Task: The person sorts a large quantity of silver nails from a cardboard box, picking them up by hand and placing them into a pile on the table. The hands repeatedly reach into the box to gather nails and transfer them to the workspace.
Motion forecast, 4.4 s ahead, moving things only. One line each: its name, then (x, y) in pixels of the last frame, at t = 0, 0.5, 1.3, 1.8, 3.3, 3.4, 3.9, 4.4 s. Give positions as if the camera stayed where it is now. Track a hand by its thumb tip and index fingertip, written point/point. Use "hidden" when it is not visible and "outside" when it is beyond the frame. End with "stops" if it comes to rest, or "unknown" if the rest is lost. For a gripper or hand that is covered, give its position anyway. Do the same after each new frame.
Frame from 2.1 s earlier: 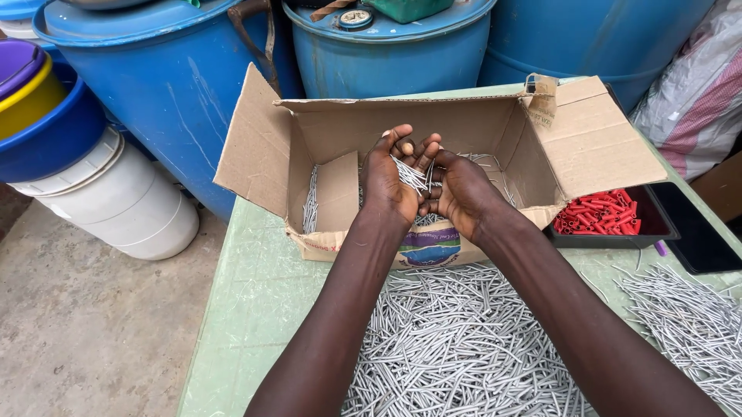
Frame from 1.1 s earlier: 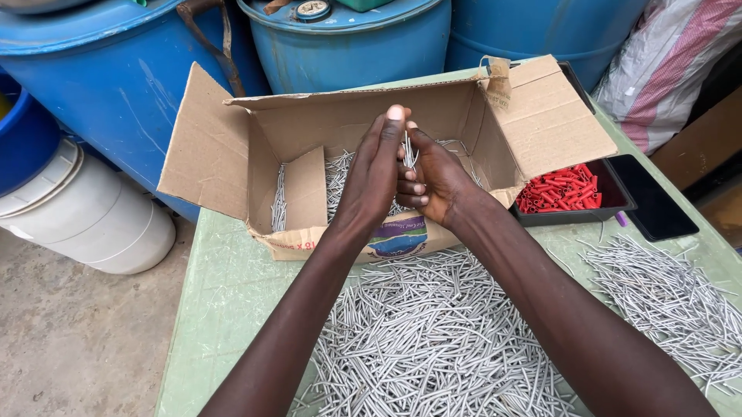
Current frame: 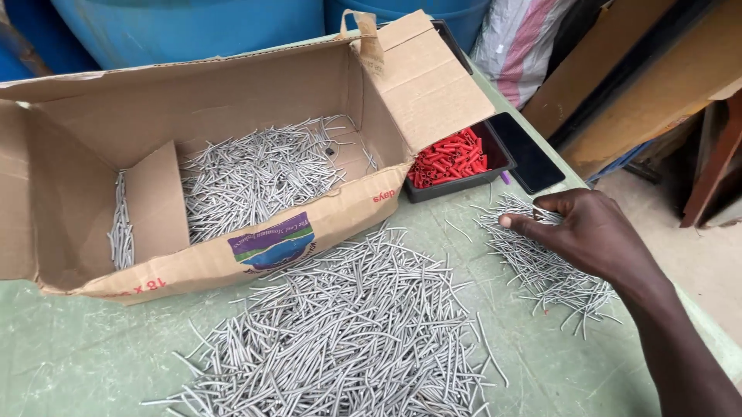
handful of silver nails: (545, 215) (557, 253) hidden hidden hidden hidden hidden hidden
small pile of silver nails: (545, 264) (545, 264) (558, 257) (557, 245) (488, 219) stops
right hand: (500, 222)/(571, 234) (532, 269)/(550, 272) (573, 328)/(613, 251) (557, 283)/(589, 243) (493, 258)/(485, 252) (479, 262)/(472, 250) (285, 133)/(282, 132) (282, 134)/(287, 137)

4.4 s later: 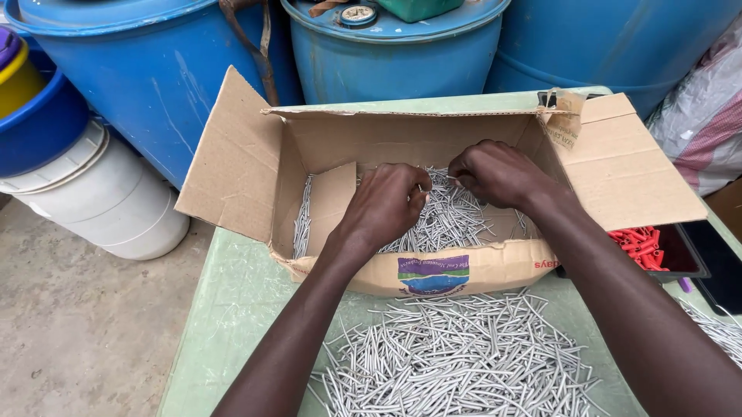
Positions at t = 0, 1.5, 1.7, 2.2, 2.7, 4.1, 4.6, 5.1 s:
handful of silver nails: hidden (399, 160) (401, 158) (376, 152) (398, 188) (386, 187) stops
left hand: (416, 195)/(427, 197) (403, 174)/(409, 158) (402, 169)/(414, 156) (378, 161)/(397, 151) (381, 163)/(414, 168) (369, 160)/(385, 163) (369, 160)/(385, 165) (380, 159)/(396, 166)
right hand: (459, 186)/(461, 189) (440, 198)/(442, 192) (435, 202)/(442, 199) (432, 173)/(426, 176) (422, 156)/(411, 146) (423, 174)/(423, 177) (453, 182)/(450, 183) (451, 185)/(448, 188)

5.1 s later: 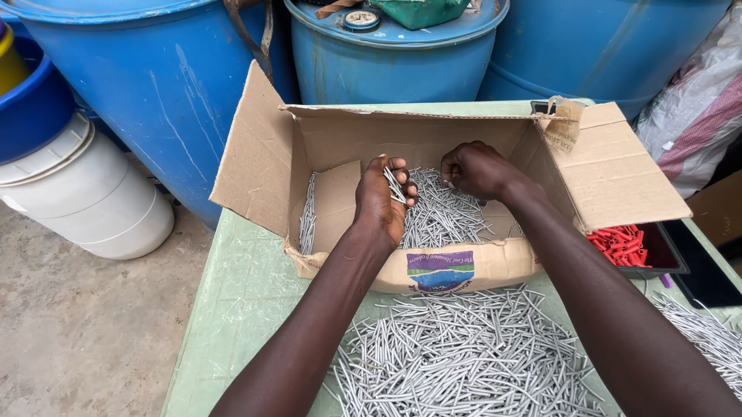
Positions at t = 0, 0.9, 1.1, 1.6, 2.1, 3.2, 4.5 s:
left hand: (385, 159)/(400, 166) (387, 160)/(405, 165) (388, 160)/(406, 165) (388, 160)/(407, 166) (386, 162)/(405, 166) (375, 155)/(383, 175) (386, 162)/(393, 171)
right hand: (452, 186)/(448, 188) (456, 168)/(452, 167) (461, 154)/(457, 160) (455, 187)/(447, 187) (459, 183)/(457, 186) (439, 195)/(430, 197) (445, 205)/(441, 208)

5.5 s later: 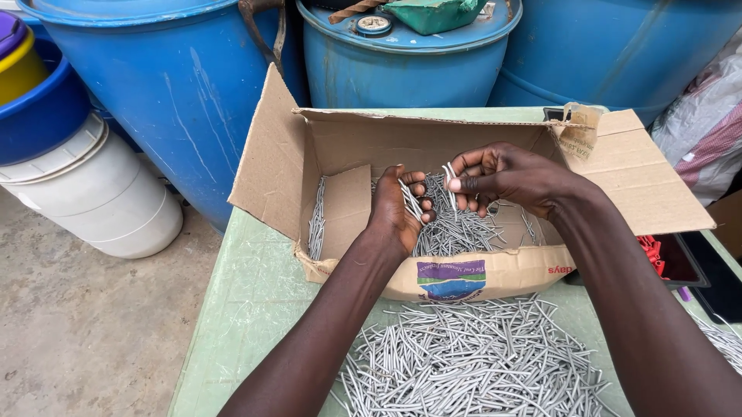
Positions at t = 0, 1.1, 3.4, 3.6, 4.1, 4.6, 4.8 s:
handful of silver nails: (412, 202) (406, 188) (403, 186) (403, 184) (407, 186) (409, 195) (410, 199)
left hand: (403, 169)/(420, 179) (400, 160)/(424, 178) (396, 159)/(414, 185) (398, 162)/(417, 182) (404, 165)/(423, 185) (415, 161)/(424, 183) (429, 169)/(438, 192)
right hand: (451, 189)/(449, 190) (466, 226)/(467, 226) unknown

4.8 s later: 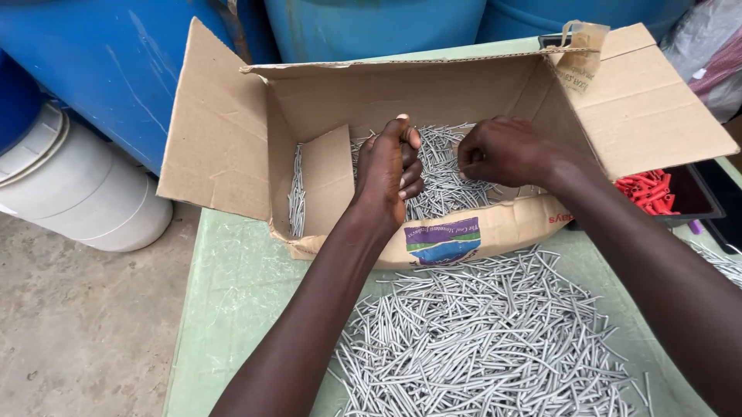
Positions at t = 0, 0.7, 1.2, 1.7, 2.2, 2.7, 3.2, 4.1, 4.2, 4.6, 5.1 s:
handful of silver nails: (390, 156) (395, 170) (392, 157) (393, 156) (401, 170) (403, 169) (398, 156) (400, 158) (400, 157) (474, 223) hidden
bent silver nail: hidden hidden hidden hidden (421, 123) (440, 109) (469, 128) outside hidden hidden hidden
left hand: (406, 119)/(419, 144) (396, 128)/(411, 142) (384, 125)/(409, 149) (385, 126)/(411, 146) (378, 129)/(417, 140) (392, 128)/(421, 140) (408, 122)/(410, 149) (420, 126)/(415, 149) (418, 124)/(415, 150) (516, 220)/(514, 247) (524, 374)/(561, 304)
right hand: (463, 172)/(466, 174) (440, 137)/(439, 140) (467, 164)/(467, 168) (475, 159)/(472, 160) (433, 135)/(417, 141) (452, 116)/(435, 123) (476, 136)/(478, 142) outside outside (725, 296)/(697, 274) (650, 344)/(611, 307)

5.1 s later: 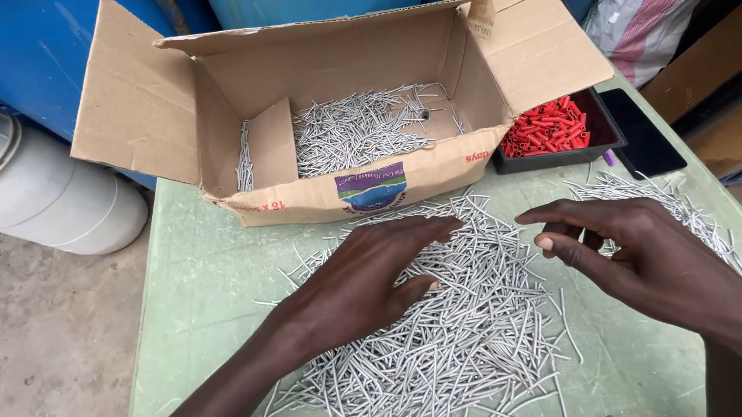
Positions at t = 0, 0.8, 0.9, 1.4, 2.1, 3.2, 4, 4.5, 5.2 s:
few silver nails: hidden hidden hidden hidden (388, 90) (383, 57) (408, 48) (398, 37) (409, 56)
left hand: (433, 284)/(460, 220) (348, 105)/(364, 98) (344, 87)/(357, 88) (362, 123)/(368, 121) (379, 98)/(390, 95) (373, 74)/(379, 73) (366, 98)/(374, 101) (383, 56)/(387, 53) (365, 104)/(369, 104)
right hand: (541, 248)/(516, 224) (413, 98)/(409, 98) (393, 98)/(389, 98) (393, 120)/(395, 116) (403, 91)/(401, 97) (399, 50)/(388, 53) (408, 28)/(401, 45) (393, 44)/(389, 53) (393, 35)/(391, 44)

